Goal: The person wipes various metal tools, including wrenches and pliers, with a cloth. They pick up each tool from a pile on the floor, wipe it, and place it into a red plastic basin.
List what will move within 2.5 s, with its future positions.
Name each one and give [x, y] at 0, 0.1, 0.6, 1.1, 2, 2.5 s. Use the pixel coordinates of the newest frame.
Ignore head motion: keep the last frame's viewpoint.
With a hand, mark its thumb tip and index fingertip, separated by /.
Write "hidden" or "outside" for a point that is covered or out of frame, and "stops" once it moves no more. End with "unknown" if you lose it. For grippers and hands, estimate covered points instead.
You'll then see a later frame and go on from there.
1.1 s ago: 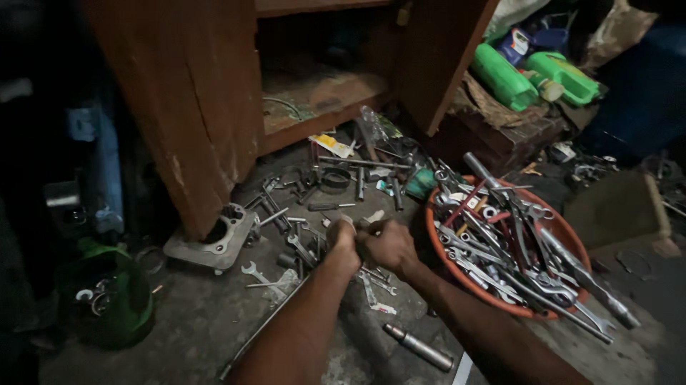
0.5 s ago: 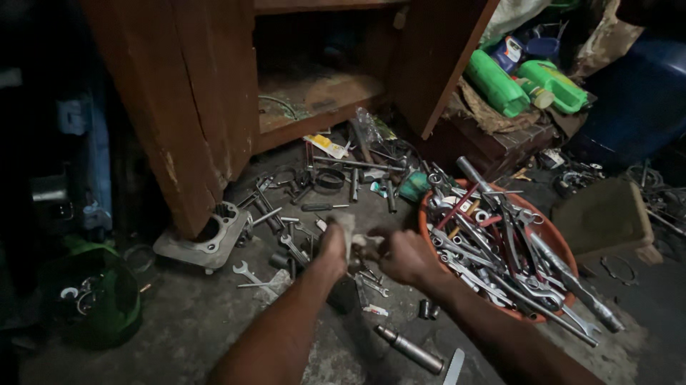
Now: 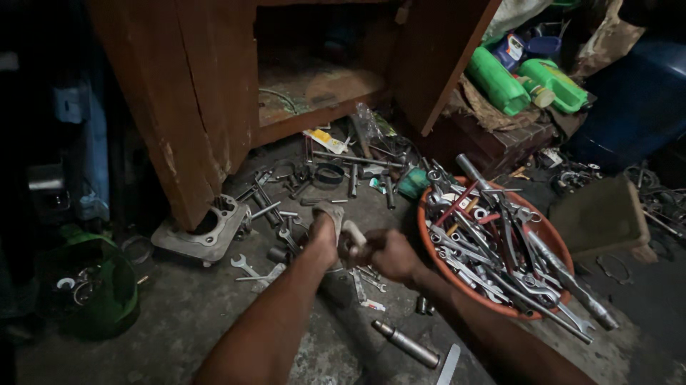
dirty beige cloth: [344, 230] [346, 226] [350, 218] [369, 210] [344, 211] [349, 215]
round metal socket tool: [346, 247] [344, 244] [352, 234] [362, 222] [335, 228] hidden
left hand: [332, 207]/[347, 214] [335, 207]/[348, 216] [344, 197]/[363, 209] [355, 205]/[372, 206] [331, 202]/[349, 212] [344, 206]/[355, 213]
right hand: [354, 249]/[358, 247] [368, 236]/[366, 243] [347, 245]/[355, 226] [378, 214]/[372, 208] [360, 201]/[356, 195] [352, 220]/[359, 217]

